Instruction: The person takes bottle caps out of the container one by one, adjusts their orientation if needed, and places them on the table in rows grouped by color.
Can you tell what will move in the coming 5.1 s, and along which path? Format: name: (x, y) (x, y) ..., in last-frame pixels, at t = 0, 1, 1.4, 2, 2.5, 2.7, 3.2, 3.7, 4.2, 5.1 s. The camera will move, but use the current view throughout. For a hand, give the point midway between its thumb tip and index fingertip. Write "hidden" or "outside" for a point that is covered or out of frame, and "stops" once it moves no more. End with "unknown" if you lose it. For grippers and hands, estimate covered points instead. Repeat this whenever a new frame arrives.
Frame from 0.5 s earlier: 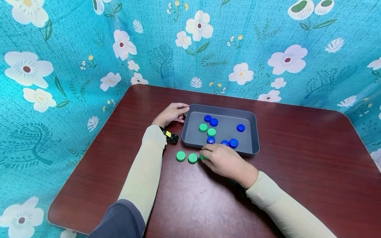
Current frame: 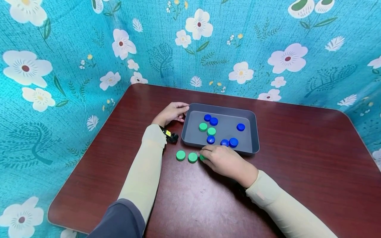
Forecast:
right hand: (204, 158) (204, 160) (204, 161) (205, 160) (205, 160) (205, 161) (204, 160) (204, 158) (205, 154) (202, 136)

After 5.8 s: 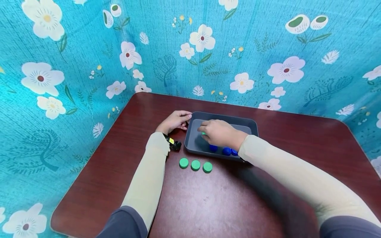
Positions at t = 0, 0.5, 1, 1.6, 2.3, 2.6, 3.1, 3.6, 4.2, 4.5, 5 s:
green bottle cap: (204, 134) hidden hidden hidden (207, 137) (210, 138) (215, 138) (220, 139) (222, 144) (223, 148) (222, 152)
right hand: (203, 135) (202, 136) (202, 137) (205, 137) (208, 136) (211, 136) (215, 137) (220, 140) (222, 147) (222, 150) (222, 155)

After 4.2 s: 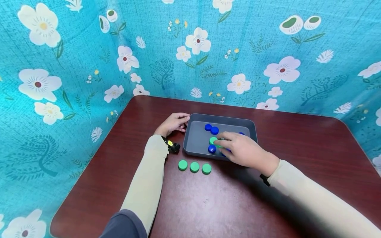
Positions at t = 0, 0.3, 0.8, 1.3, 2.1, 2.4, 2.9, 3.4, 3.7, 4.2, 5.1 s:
green bottle cap: (220, 145) (220, 149) (219, 153) (220, 159) (218, 165) (219, 167) (218, 168) stops
right hand: (220, 148) (220, 151) (219, 156) (219, 162) (218, 168) (219, 170) (218, 170) stops

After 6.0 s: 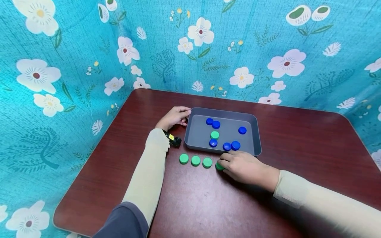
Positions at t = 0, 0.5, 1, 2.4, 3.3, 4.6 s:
right hand: (223, 166) (223, 165) (227, 161) (219, 138) (216, 137) (215, 139)

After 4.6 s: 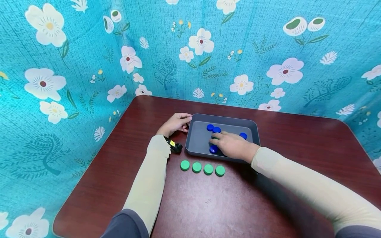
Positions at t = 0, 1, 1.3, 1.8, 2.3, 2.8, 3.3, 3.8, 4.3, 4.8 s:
green bottle cap: hidden hidden hidden (220, 144) (227, 144) (228, 147) (230, 150) (230, 154) (233, 156) (237, 157)
right hand: (216, 145) (216, 142) (217, 142) (221, 143) (227, 145) (228, 149) (230, 152) (231, 156) (233, 158) (237, 158)

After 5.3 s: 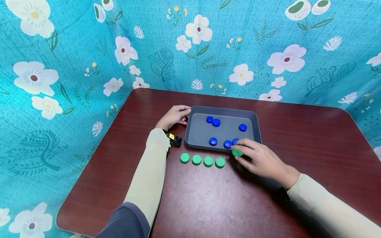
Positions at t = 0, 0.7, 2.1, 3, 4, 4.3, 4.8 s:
green bottle cap: (238, 153) (234, 159) (233, 164) stops
right hand: (237, 154) (234, 162) (234, 166) (234, 166) (236, 167) (240, 168) (243, 164)

